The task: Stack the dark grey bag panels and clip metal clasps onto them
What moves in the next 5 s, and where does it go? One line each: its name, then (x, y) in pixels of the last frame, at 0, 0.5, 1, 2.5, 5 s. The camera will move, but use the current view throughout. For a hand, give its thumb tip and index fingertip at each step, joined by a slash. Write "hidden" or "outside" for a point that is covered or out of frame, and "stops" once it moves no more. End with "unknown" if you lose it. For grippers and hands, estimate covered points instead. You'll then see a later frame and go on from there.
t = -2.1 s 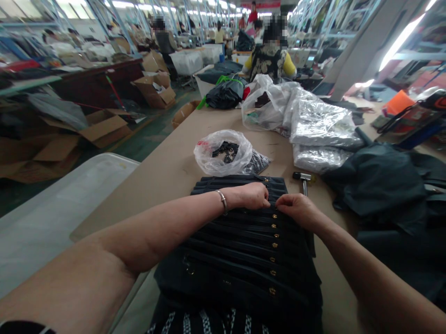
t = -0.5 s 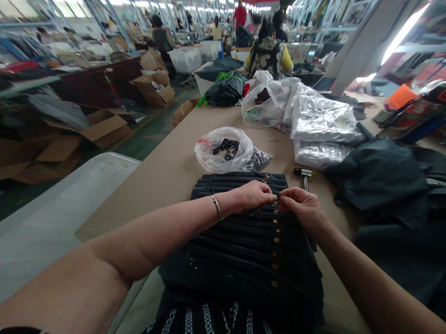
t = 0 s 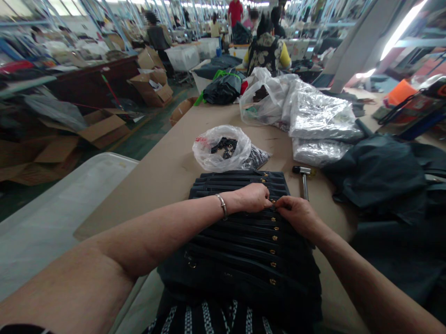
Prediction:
left hand: (271, 205)/(264, 207) (269, 205)/(264, 207) (268, 206)/(263, 207) (270, 216)/(264, 218) (259, 194)/(248, 201)
right hand: (279, 209)/(274, 209) (277, 209)/(275, 211) (279, 209)/(277, 210) (281, 219)/(276, 220) unknown

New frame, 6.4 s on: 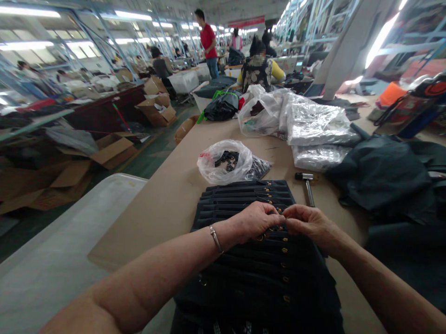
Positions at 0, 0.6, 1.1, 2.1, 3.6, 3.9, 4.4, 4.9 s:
handful of metal clasps with dark tabs: (263, 236) hidden hidden (256, 233) hidden (256, 245) (259, 247) (262, 250)
left hand: (290, 220)/(279, 224) (284, 234)/(280, 237) (280, 236)/(275, 237) (279, 216)/(274, 224) (275, 246)/(270, 248) (282, 228)/(273, 235) (283, 215)/(280, 227) (287, 229)/(277, 235)
right hand: (284, 221)/(284, 222) (289, 237)/(287, 236) (292, 240)/(289, 242) (273, 232)/(275, 232) (291, 248)/(289, 249) (283, 245)/(283, 248) (269, 243)/(269, 242) (287, 243)/(285, 241)

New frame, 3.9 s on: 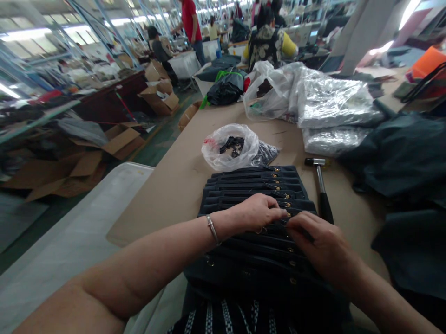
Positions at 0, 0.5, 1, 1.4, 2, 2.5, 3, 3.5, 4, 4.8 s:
handful of metal clasps with dark tabs: (261, 230) (264, 232) (268, 234) hidden hidden hidden (272, 244) (271, 241) hidden hidden
metal clasp with dark tab: hidden hidden hidden hidden hidden hidden hidden (305, 225) (296, 259) (288, 252)
left hand: (289, 213)/(279, 220) (291, 200)/(287, 212) (295, 214)/(284, 220) (293, 244)/(287, 247) (289, 243)/(281, 244) (284, 239)/(274, 240) (296, 210)/(298, 222) (295, 212)/(287, 226) (294, 262)/(286, 264) (283, 252)/(273, 254)
right hand: (290, 230)/(289, 233) (276, 228)/(276, 227) (294, 228)/(291, 227) (302, 252)/(294, 251) (299, 250)/(296, 254) (298, 246)/(299, 252) (278, 231)/(276, 227) (317, 227)/(317, 228) (302, 265)/(293, 262) (301, 263)/(299, 267)

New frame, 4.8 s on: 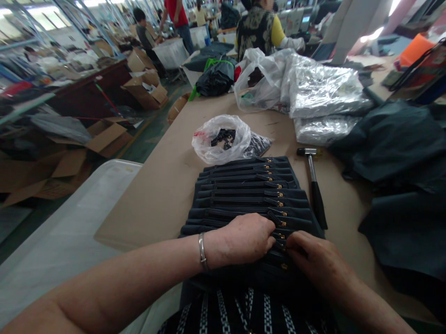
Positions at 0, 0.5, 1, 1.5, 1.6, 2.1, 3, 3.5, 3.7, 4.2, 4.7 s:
black-handled mallet: (314, 182) (314, 182) (314, 182) (314, 182) (314, 182) (314, 182) (314, 182) (314, 182) (314, 182) (323, 177) (309, 173)
handful of metal clasps with dark tabs: hidden (273, 232) (275, 236) hidden hidden hidden hidden (213, 136) hidden hidden hidden
left hand: (275, 241)/(266, 243) (281, 241)/(294, 228) (290, 249)/(291, 211) (290, 268)/(282, 269) (291, 280)/(279, 280) (281, 275)/(269, 278) (256, 216)/(244, 221) (207, 111)/(215, 127) (211, 120)/(215, 128) (289, 176)/(277, 154) (266, 178)/(260, 163)
right hand: (293, 250)/(292, 254) (281, 235)/(275, 233) (277, 234)/(283, 242) (290, 265)/(296, 269) (296, 276)/(301, 288) (297, 276)/(288, 277) unknown

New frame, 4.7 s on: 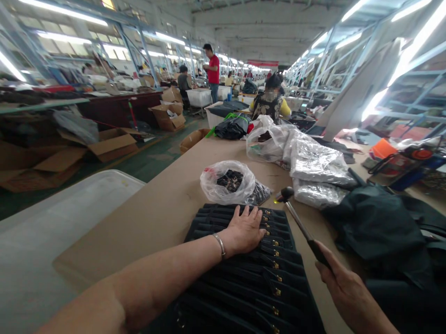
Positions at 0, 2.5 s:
black-handled mallet: (309, 238) (336, 305)
left hand: (266, 230)/(262, 212) (272, 277)/(271, 248)
right hand: (318, 263)/(313, 244) outside/(338, 309)

